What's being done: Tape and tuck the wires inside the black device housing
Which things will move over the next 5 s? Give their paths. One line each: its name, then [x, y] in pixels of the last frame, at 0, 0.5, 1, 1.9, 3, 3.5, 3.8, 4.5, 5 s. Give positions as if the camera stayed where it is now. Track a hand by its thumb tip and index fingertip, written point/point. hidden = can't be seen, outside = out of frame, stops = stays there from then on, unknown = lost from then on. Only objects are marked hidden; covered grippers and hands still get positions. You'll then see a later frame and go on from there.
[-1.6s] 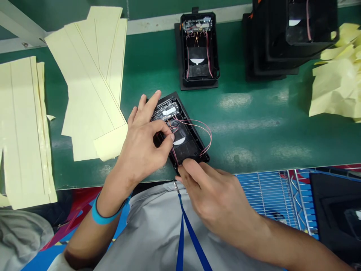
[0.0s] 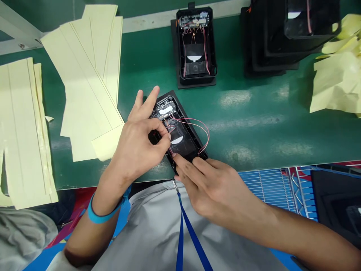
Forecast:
black device housing with circuit board and wires: [175, 132] [175, 132] [174, 132] [175, 132] [174, 133] [173, 133] [173, 133] [173, 133] [170, 138]
left hand: [164, 134]/[164, 139] [160, 135]/[164, 139] [163, 134]/[166, 139] [163, 133]/[166, 138] [167, 131]/[167, 138] [164, 131]/[165, 138] [162, 134]/[164, 137] [165, 134]/[168, 134] [153, 158]/[145, 121]
right hand: [186, 175]/[180, 167] [188, 176]/[181, 166] [186, 177]/[185, 167] [178, 175]/[183, 159] [184, 169]/[183, 159] [183, 170]/[178, 159] [182, 173]/[177, 158] [177, 178]/[170, 147] [169, 180]/[166, 163]

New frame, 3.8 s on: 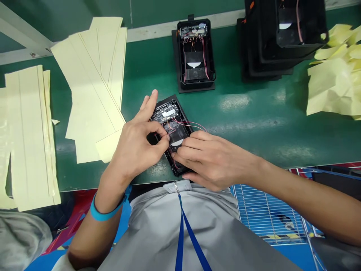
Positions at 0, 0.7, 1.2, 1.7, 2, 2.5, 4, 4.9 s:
black device housing with circuit board and wires: [174, 135] [174, 135] [171, 140] [171, 140] [171, 140] [171, 140] [169, 141] [172, 140]
left hand: [164, 136]/[166, 139] [167, 136]/[169, 137] [155, 159]/[148, 123] [162, 179]/[153, 140] [165, 181]/[155, 141] [165, 179]/[155, 141] [163, 180]/[160, 149] [175, 177]/[167, 151]
right hand: [183, 174]/[179, 160] [178, 179]/[171, 149] [170, 181]/[168, 164] [168, 177]/[165, 171] [174, 173]/[164, 173] [173, 174]/[164, 171] [188, 166]/[174, 157] [162, 139]/[170, 142]

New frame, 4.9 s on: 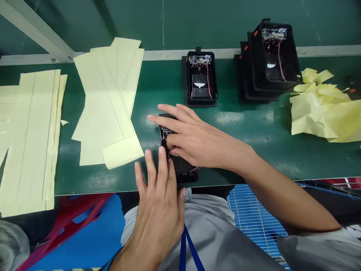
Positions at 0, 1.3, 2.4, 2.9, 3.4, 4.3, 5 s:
left hand: [179, 185]/[173, 158] [183, 184]/[173, 154] [156, 163]/[161, 156] [166, 152]/[164, 150] [166, 155]/[166, 155] [173, 153]/[171, 154] [169, 158]/[168, 156]
right hand: [171, 146]/[176, 150] [172, 147]/[172, 153] [173, 149]/[175, 149] [180, 139]/[174, 137] [177, 185]/[180, 185] [169, 189]/[175, 164] [173, 188]/[176, 165]

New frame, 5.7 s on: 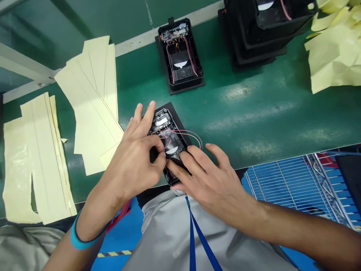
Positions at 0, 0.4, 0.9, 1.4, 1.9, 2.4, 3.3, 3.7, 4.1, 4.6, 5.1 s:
left hand: [162, 151]/[160, 155] [163, 148]/[161, 152] [165, 155]/[159, 152] [162, 154]/[158, 155] [157, 152]/[158, 148] [159, 154]/[162, 154] [164, 152]/[164, 154] [162, 149]/[163, 155] [162, 145]/[161, 150] [164, 141]/[162, 147] [164, 141]/[163, 144]

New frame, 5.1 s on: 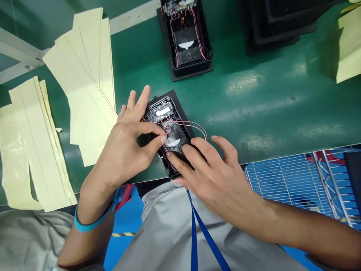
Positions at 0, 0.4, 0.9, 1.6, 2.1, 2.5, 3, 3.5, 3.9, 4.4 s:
left hand: [165, 133]/[164, 136] [168, 136]/[160, 140] [162, 138]/[163, 139] [166, 138]/[166, 137] [163, 138]/[163, 141] [166, 141]/[166, 140] [164, 143]/[168, 140] [163, 143]/[163, 143] stops
right hand: [174, 177]/[172, 152] [175, 176]/[171, 151] [177, 176]/[171, 150] [167, 176]/[169, 150] [169, 168]/[172, 149] [170, 163]/[170, 146] [170, 163]/[171, 148] [171, 163]/[171, 146] [173, 164]/[171, 150] [171, 166]/[172, 150]

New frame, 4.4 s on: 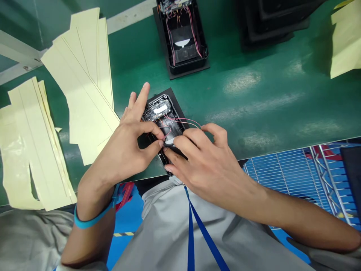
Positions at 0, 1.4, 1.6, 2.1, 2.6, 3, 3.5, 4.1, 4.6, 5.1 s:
left hand: [161, 140]/[162, 142] [155, 133]/[158, 135] [153, 132]/[157, 135] [152, 133]/[160, 134] [152, 132]/[161, 132] [154, 131]/[161, 131] [152, 130]/[159, 131] [149, 131]/[156, 120] [150, 136]/[147, 114] [148, 137]/[146, 113]
right hand: [168, 163]/[170, 147] [166, 166]/[169, 145] [166, 167]/[168, 147] [166, 166]/[169, 148] [163, 162]/[168, 143] [160, 168]/[169, 145] [158, 172]/[166, 139] [157, 164]/[167, 147] [162, 162]/[166, 150] [157, 154]/[158, 145]

